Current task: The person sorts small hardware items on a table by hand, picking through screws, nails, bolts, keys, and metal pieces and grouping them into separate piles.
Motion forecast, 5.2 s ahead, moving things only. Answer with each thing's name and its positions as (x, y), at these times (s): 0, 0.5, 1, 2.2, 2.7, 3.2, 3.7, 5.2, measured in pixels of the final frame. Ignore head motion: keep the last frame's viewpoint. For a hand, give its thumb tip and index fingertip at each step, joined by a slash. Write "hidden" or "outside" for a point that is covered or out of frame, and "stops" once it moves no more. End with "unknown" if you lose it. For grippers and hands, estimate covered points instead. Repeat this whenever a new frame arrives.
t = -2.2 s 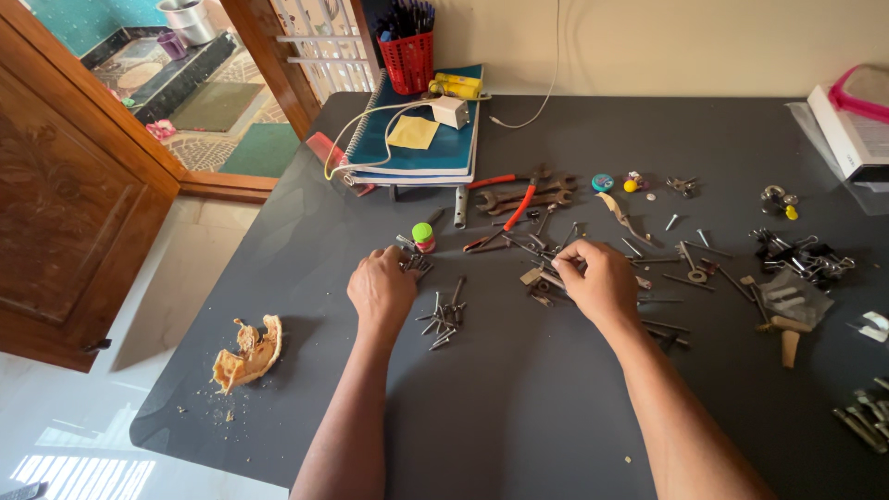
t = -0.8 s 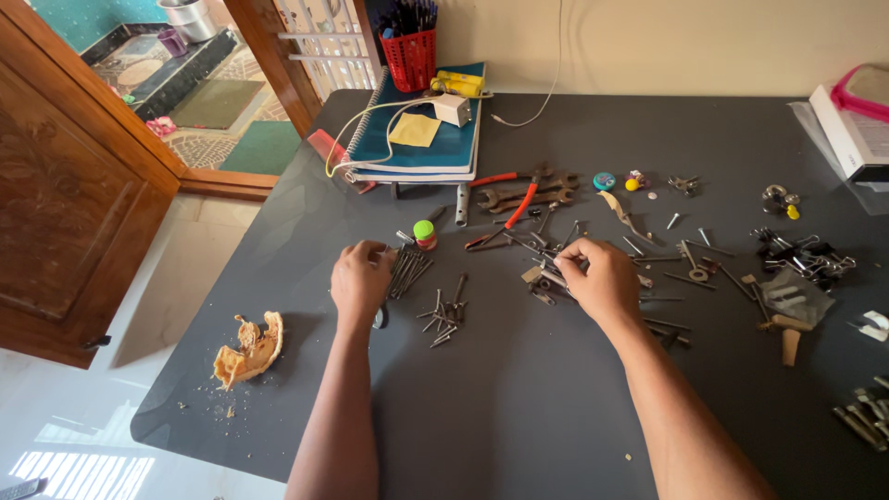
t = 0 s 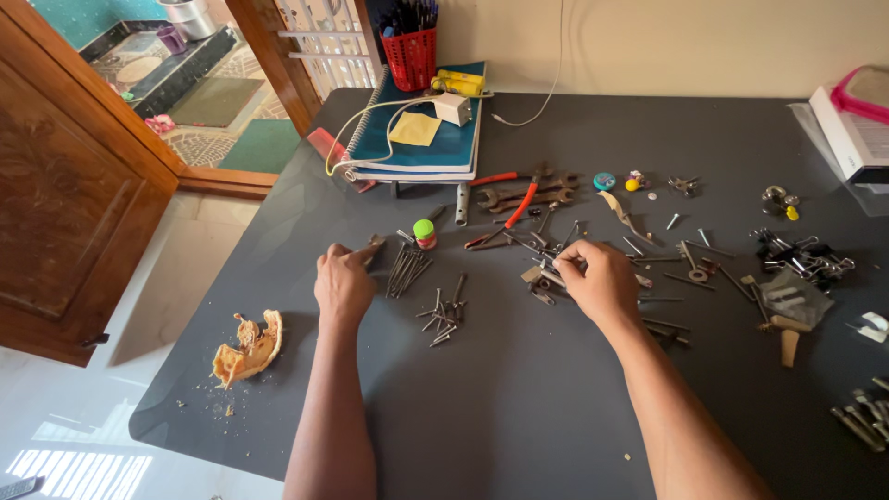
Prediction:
left hand: (360, 277)/(378, 245) (387, 260)/(404, 241) (391, 264)/(405, 246) (432, 257)/(422, 243) (428, 258)/(420, 253) (400, 281)/(373, 263) (416, 283)/(389, 260) (529, 279)/(534, 275)
right hand: (559, 261)/(567, 262) (559, 261)/(567, 261) (560, 261)/(566, 261) (559, 263)/(565, 262) (560, 264)/(566, 263) (559, 262)/(567, 264) (560, 262)/(568, 264) (611, 289)/(588, 274)

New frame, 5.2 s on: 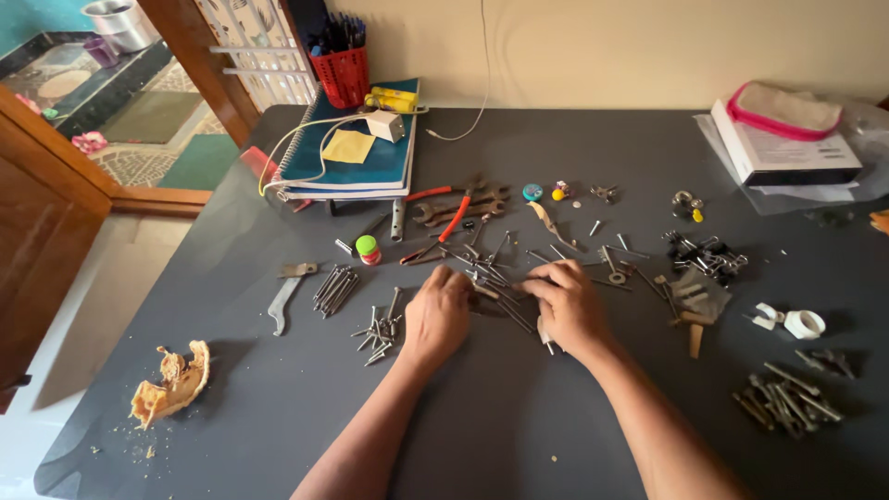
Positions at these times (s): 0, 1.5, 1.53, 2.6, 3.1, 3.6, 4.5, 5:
left hand: (466, 293)/(471, 289) (454, 292)/(464, 280) (452, 291)/(463, 278) (482, 305)/(478, 307) (483, 299)/(484, 276) (457, 270)/(454, 276) (336, 266)/(333, 265) (483, 301)/(497, 284)
right hand: (544, 298)/(522, 285) (533, 296)/(514, 279) (533, 297)/(511, 279) (516, 309)/(514, 301) (515, 296)/(516, 280) (489, 309)/(500, 298) (538, 283)/(545, 276) (531, 293)/(527, 283)

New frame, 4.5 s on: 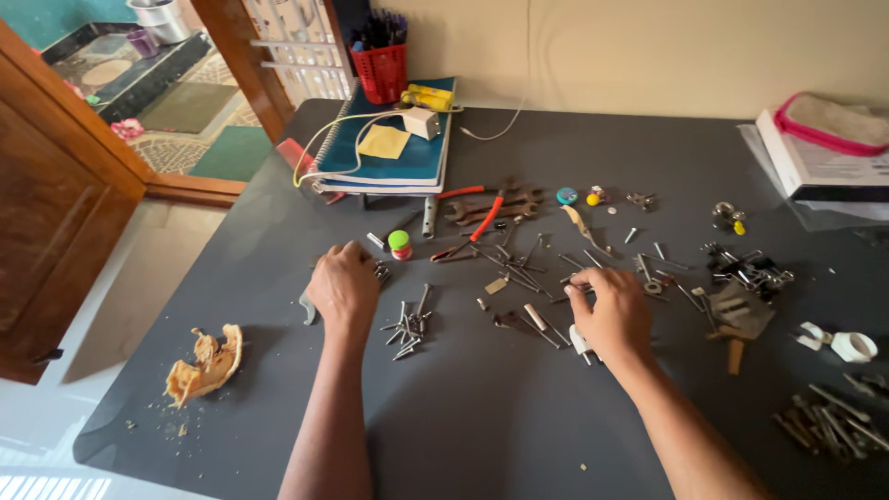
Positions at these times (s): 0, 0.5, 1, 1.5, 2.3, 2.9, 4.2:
left hand: (367, 260)/(364, 258) (513, 303)/(528, 287) (510, 286)/(513, 280) (410, 245)/(410, 238) (355, 277)/(363, 271) (479, 301)/(487, 290) (518, 300)/(515, 298)
right hand: (570, 288)/(577, 281) (562, 298)/(558, 287) (553, 299)/(553, 286) (545, 307)/(539, 295) (537, 310)/(540, 302) (537, 312)/(539, 305) (533, 311)/(527, 306)

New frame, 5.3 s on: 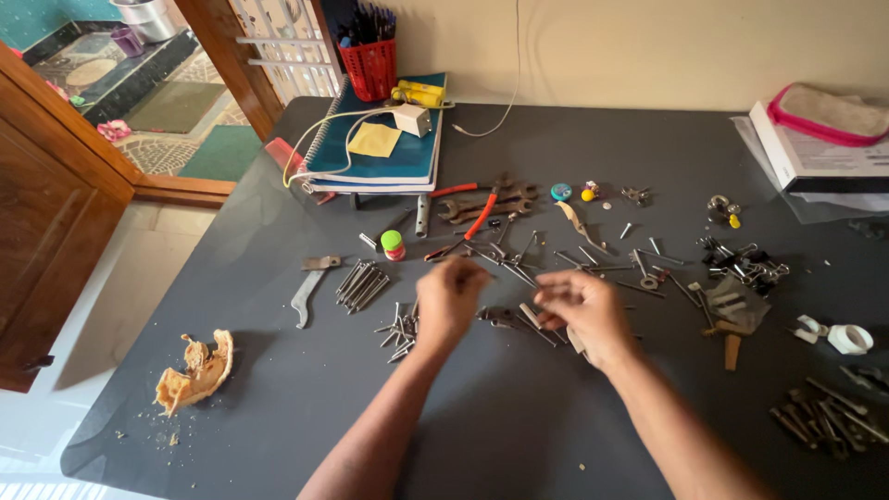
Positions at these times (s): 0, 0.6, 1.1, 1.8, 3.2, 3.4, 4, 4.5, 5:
pair of long dark bolts: hidden hidden hidden hidden (519, 285) (519, 315) (484, 330) (323, 363) (321, 331)
left hand: (482, 280)/(483, 275) (451, 273)/(459, 258) (478, 314)/(477, 298) (498, 292)/(497, 286) (486, 276)/(482, 256) (514, 292)/(513, 274) (483, 295)/(483, 286) (322, 330)/(320, 319) (309, 325)/(305, 307)
right hand: (544, 298)/(540, 284) (538, 301)/(531, 296) (528, 327)/(536, 311) (580, 274)/(569, 271) (527, 302)/(525, 288) (528, 304)/(524, 296) (502, 344)/(491, 302) (503, 335)/(496, 313) (594, 275)/(598, 260)

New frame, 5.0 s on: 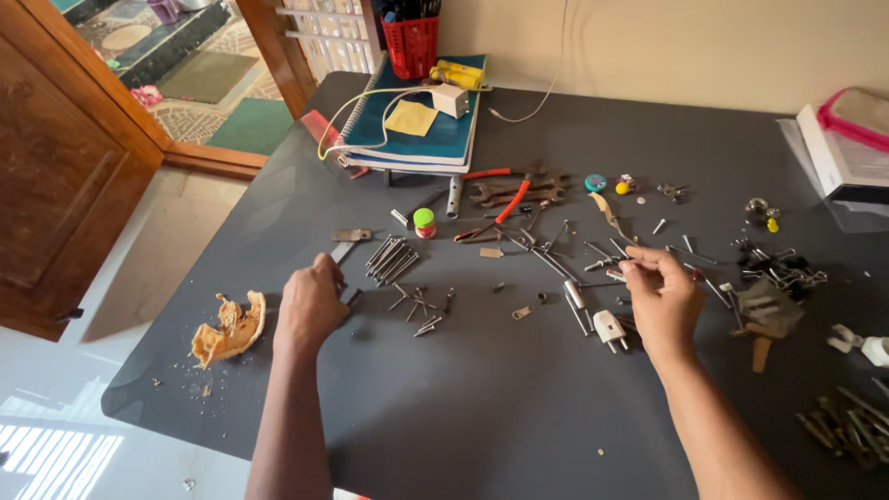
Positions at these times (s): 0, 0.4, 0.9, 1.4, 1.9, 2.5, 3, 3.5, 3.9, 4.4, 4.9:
long dark nail: hidden hidden hidden hidden (589, 277) (574, 283) (583, 263) (580, 267) (547, 324) (540, 320) (533, 317)
left hand: (336, 293)/(333, 274) (353, 289)/(354, 272) (475, 233)/(478, 234) (562, 264)/(562, 250) (521, 237)/(542, 219) (531, 224)/(529, 217) (576, 258)/(587, 254) (573, 276)/(583, 254) (449, 266)/(456, 246) (325, 296)/(328, 292) (501, 313)/(501, 293)
right hand: (626, 266)/(631, 251) (593, 274)/(597, 259) (571, 281)/(575, 273) (574, 266)/(580, 265) (602, 255)/(599, 266) (580, 262)/(578, 265) (584, 265)/(590, 271) (584, 266)/(585, 273) (543, 301)/(565, 303) (549, 310)/(568, 310) (547, 297)/(543, 298)

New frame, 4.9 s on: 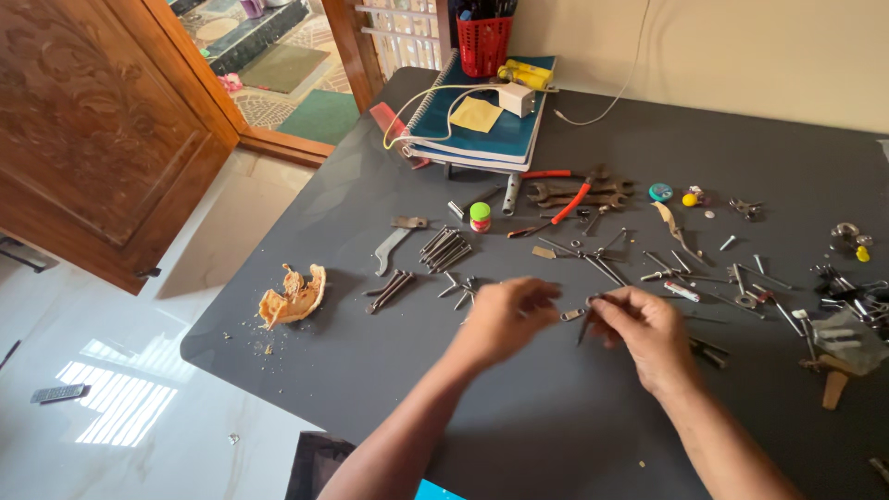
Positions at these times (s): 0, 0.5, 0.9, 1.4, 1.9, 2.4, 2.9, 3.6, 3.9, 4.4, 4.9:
long dark nail: (585, 322) (557, 319) (503, 310) (442, 299) (387, 290) (387, 290) (387, 290) hidden hidden hidden hidden
left hand: (554, 313)/(556, 293) (550, 330)/(546, 316) (402, 282)/(405, 282) (415, 289)/(406, 281) (608, 277)/(613, 280) (686, 247)/(689, 246) (619, 195)/(622, 192) (562, 297)/(560, 276) (427, 259)/(433, 254) (397, 278)/(402, 273) (621, 329)/(617, 319)
right hand: (601, 304)/(597, 305) (567, 322)/(562, 320) (591, 309)/(592, 304) (604, 304)/(609, 301) (733, 280)/(728, 273) (767, 288)/(765, 273) (811, 290)/(825, 273) (569, 375)/(576, 307) (561, 377)/(553, 321) (532, 368)/(522, 323) (884, 308)/(876, 292)

